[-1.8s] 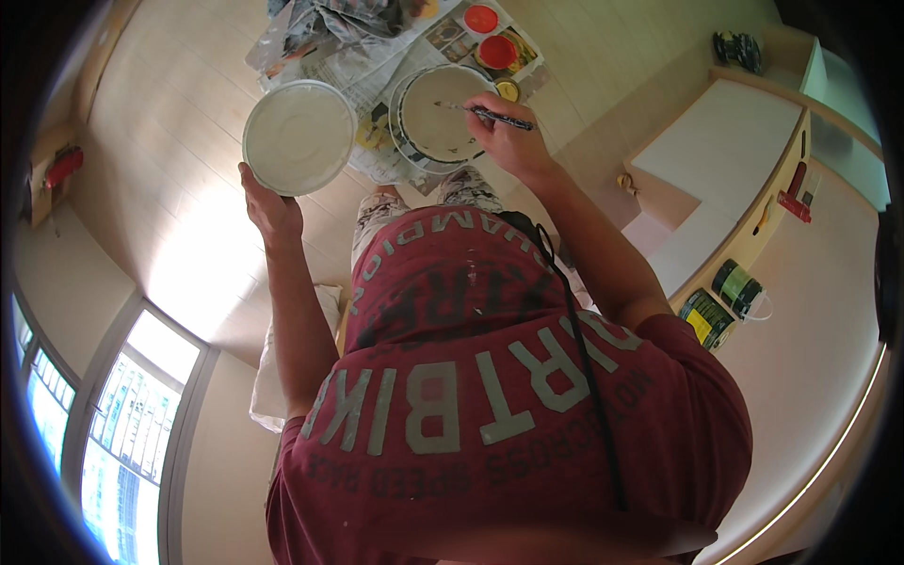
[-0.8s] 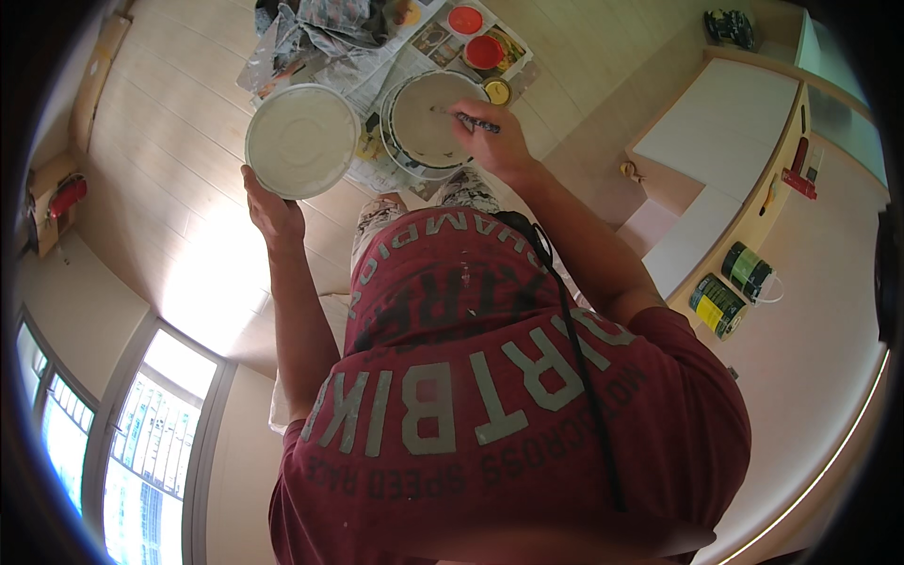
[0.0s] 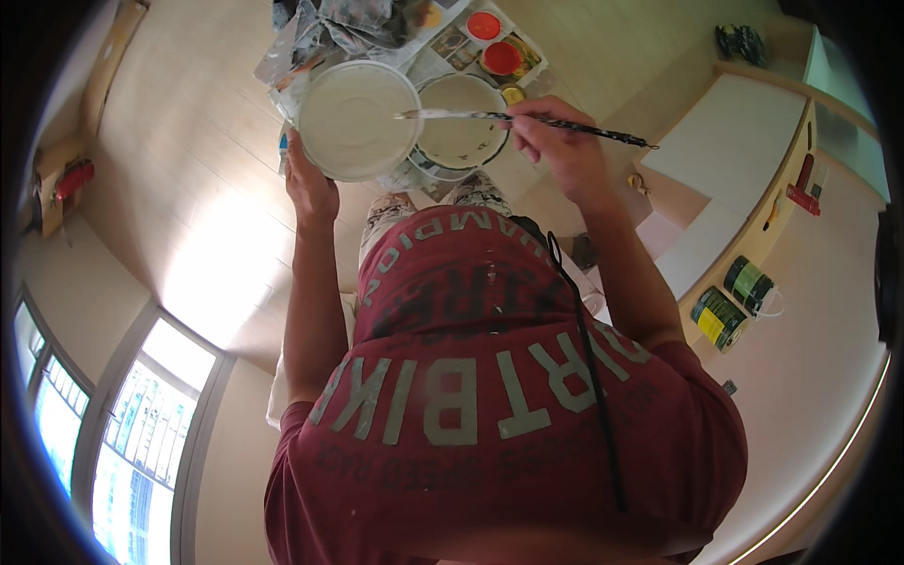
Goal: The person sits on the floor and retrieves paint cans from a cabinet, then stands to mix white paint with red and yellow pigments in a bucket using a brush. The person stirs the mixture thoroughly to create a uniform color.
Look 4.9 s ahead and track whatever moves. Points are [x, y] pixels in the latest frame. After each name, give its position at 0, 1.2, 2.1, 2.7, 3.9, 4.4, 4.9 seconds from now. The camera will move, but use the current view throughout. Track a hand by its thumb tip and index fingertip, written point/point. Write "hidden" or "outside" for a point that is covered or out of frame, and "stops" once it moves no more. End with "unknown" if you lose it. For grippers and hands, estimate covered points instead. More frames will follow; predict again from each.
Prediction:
white round bucket lid: [359, 120] [387, 112] [389, 110] [336, 126] [383, 106] [389, 113] [388, 116]
thin black-handled paintbrush: [525, 121] [515, 124] [531, 104] [492, 123] [500, 124] [498, 142] [496, 144]
left hand: [291, 138]/[312, 120] [324, 125]/[338, 103] [344, 124]/[333, 102] [282, 145]/[296, 129] [317, 119]/[336, 99] [327, 126]/[338, 103] [320, 121]/[341, 104]
right hand: [521, 123]/[508, 110] [479, 126]/[477, 112] [500, 102]/[493, 92] [475, 125]/[472, 117] [477, 128]/[469, 114] [483, 146]/[467, 138] [480, 143]/[463, 136]

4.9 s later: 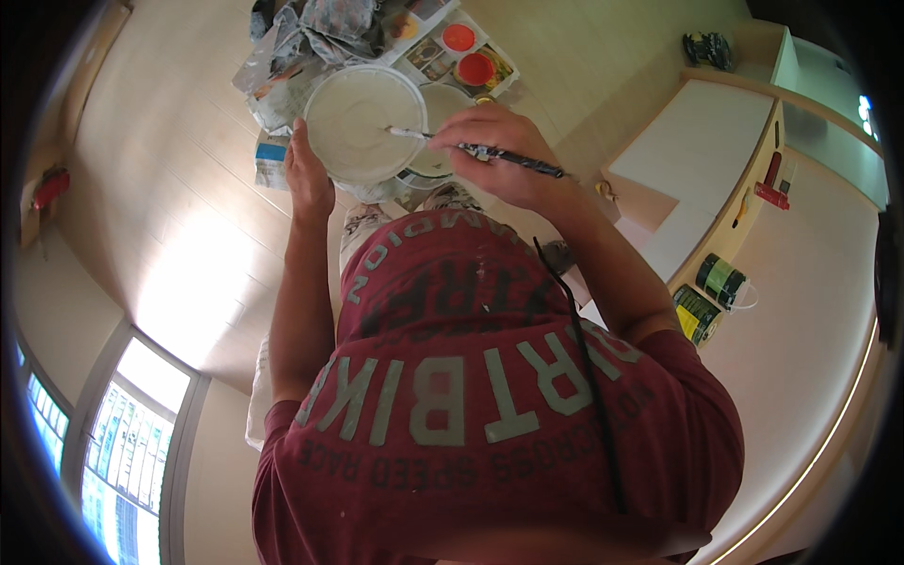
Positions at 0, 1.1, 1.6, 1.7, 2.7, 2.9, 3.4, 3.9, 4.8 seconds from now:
white round bucket lid: [364, 124] [356, 137] [359, 131] [357, 131] [406, 100] [407, 99] [402, 104] [391, 107] [373, 114]
thin black-handled paintbrush: [473, 148] [526, 103] [521, 97] [520, 97] [541, 108] [535, 112] [542, 109] [530, 110] [530, 92]
left hand: [298, 128]/[318, 112] [306, 141]/[304, 132] [291, 133]/[309, 124] [298, 132]/[304, 126] [376, 106]/[346, 83] [339, 93]/[361, 86] [332, 96]/[352, 87] unknown
right hand: [458, 148]/[441, 141] [511, 95]/[506, 89] [503, 92]/[499, 86] [502, 92]/[498, 86] [513, 102]/[503, 94] [506, 109]/[495, 100] [500, 110]/[491, 100] [500, 104]/[490, 96] [515, 86]/[510, 80]

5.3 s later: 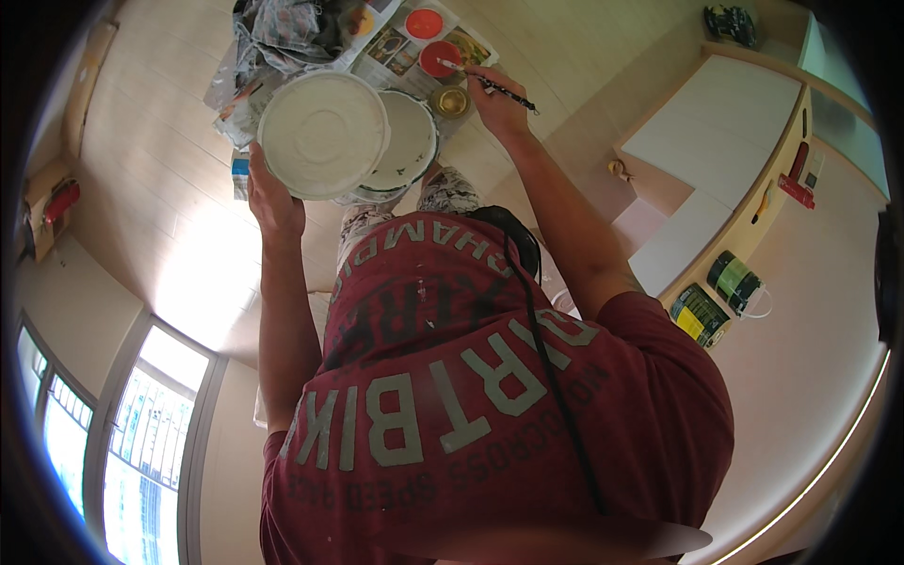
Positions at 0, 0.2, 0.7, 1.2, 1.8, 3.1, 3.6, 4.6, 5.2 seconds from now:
white round bucket lid: [323, 134] [324, 134] [324, 128] [357, 108] [356, 112] [357, 84] stops
thin black-handled paintbrush: [489, 83] [489, 86] [511, 79] [483, 107] [486, 124] [540, 115] [528, 107] [465, 72] [504, 104]
small red paint can lid: [424, 24] [424, 24] [424, 24] [424, 24] [424, 24] [424, 24] [429, 30] [426, 62] hidden
left hand: [259, 150]/[271, 134] [273, 153]/[268, 139] [288, 150]/[264, 132] [283, 112]/[301, 98] [276, 116]/[305, 102] [401, 13]/[389, 15] [419, 20]/[417, 14] [420, 61]/[406, 50] [424, 87]/[461, 65]
right hand: [471, 78]/[469, 69] [469, 80]/[468, 71] [500, 73]/[491, 66] [462, 110]/[446, 100] [452, 126]/[437, 118] [530, 98]/[523, 91] [515, 89]/[513, 83] [446, 65]/[454, 59] [490, 99]/[501, 82]

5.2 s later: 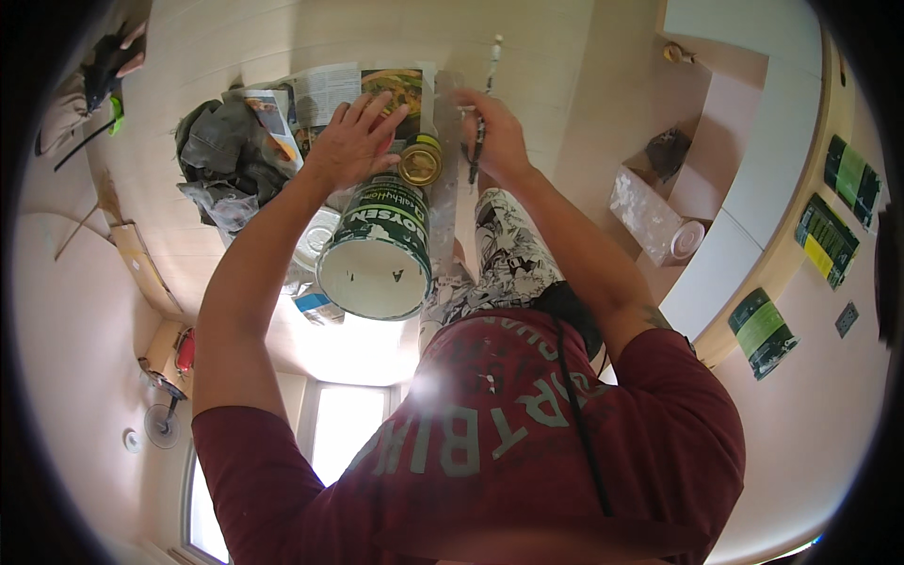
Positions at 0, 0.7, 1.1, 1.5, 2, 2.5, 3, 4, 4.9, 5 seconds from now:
thin black-handled paintbrush: [483, 116] [531, 134] [536, 142] [523, 140] [525, 136] [512, 143] [516, 144] [437, 155] [423, 104] [416, 104]
small red paint can lid: hidden hidden hidden hidden hidden [345, 147] [344, 149] [309, 123] stops
small can of red paint: [381, 116] [339, 110] [342, 125] [303, 117] [319, 126] [349, 142] stops
bundle of gray rags: [229, 155] [229, 155] [229, 155] [229, 155] [229, 155] [229, 155] [229, 155] [229, 155] [229, 155] [246, 171]
left hand: [392, 155]/[405, 108] [358, 131]/[360, 97] [340, 134]/[338, 105] [325, 132]/[303, 106] [331, 153]/[329, 119] [357, 166]/[358, 119] [354, 167]/[349, 120] [289, 121]/[309, 126] [240, 200]/[204, 206] [253, 176]/[224, 177]
right hand: [465, 121]/[459, 94] [512, 140]/[510, 114] [519, 146]/[516, 123] [505, 143]/[501, 123] [507, 140]/[503, 116] [493, 150]/[489, 125] [498, 151]/[493, 126] [404, 147]/[396, 124] [391, 106]/[384, 105] [383, 109]/[378, 108]

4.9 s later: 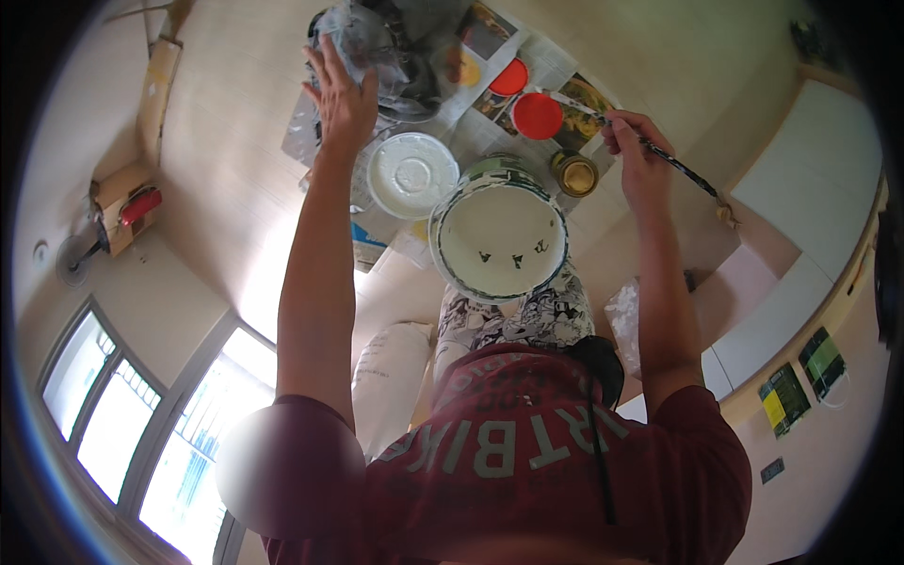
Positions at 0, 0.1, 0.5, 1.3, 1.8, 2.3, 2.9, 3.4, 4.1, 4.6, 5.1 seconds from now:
white round bucket lid: [412, 175] [412, 175] [412, 175] [412, 175] [412, 175] [412, 175] [412, 175] [412, 175] [408, 171] [375, 177] [368, 158]
thin black-handled paintbrush: [638, 140] [637, 136] [621, 93] [656, 150] [664, 155] [663, 157] [674, 167] [676, 178] [659, 168] [645, 158] [685, 157]
small red paint can lid: [508, 76] [508, 76] [508, 76] [508, 76] [508, 76] [508, 76] [492, 76] [561, 107] [569, 105] stops
bundle of gray rags: [384, 59] [381, 60] [387, 50] [365, 60] stops
folded newspaper sheet: [476, 54] [476, 54] [476, 54] [463, 39] [431, 36] [466, 53] stops
left hand: [368, 76]/[324, 51] [382, 70]/[354, 48] [358, 67]/[342, 60] [462, 84]/[457, 68] [440, 91]/[423, 64] [444, 63]/[444, 68] [464, 59]/[452, 57] [558, 74]/[550, 68] [361, 174]/[356, 176] [319, 188]/[330, 182] [291, 191]/[314, 178]
right hand: [616, 121]/[605, 115] [612, 118]/[601, 113] [590, 76]/[582, 72] [633, 128]/[623, 121] [645, 134]/[635, 128] [646, 136]/[635, 130] [657, 142]/[647, 136] [657, 153]/[650, 145] [639, 149]/[636, 142] [625, 142]/[625, 135] [684, 147]/[670, 143]

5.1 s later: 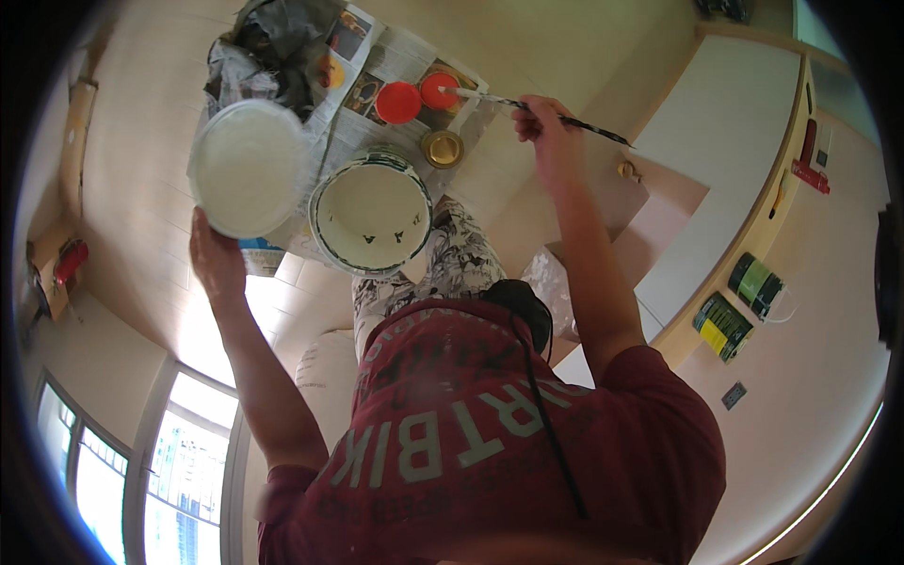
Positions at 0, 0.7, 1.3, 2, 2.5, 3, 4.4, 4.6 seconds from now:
white round bucket lid: [250, 168] [290, 196] [313, 194] [321, 202] [303, 193] [235, 236] [241, 245] [237, 238]
thin black-handled paintbrush: [537, 110] [466, 199] [470, 174] [481, 189] [517, 178] [480, 161] [513, 140] [502, 142]
gold lid of yellow paint can: [444, 150] [444, 150] [444, 150] [444, 150] [444, 150] [423, 158] [471, 124] [458, 124]
left hand: [195, 210]/[214, 196] [233, 230]/[252, 200] [252, 225]/[267, 196] [253, 227]/[271, 200] [241, 223]/[258, 199] [191, 285]/[208, 261] [205, 295]/[216, 276] [200, 288]/[212, 267]
right hand: [533, 101]/[521, 102] [407, 196]/[392, 186] [406, 194]/[392, 186] [428, 214]/[412, 207] [451, 163]/[427, 164] [442, 182]/[424, 146] [485, 127]/[486, 130] [478, 122]/[478, 126]

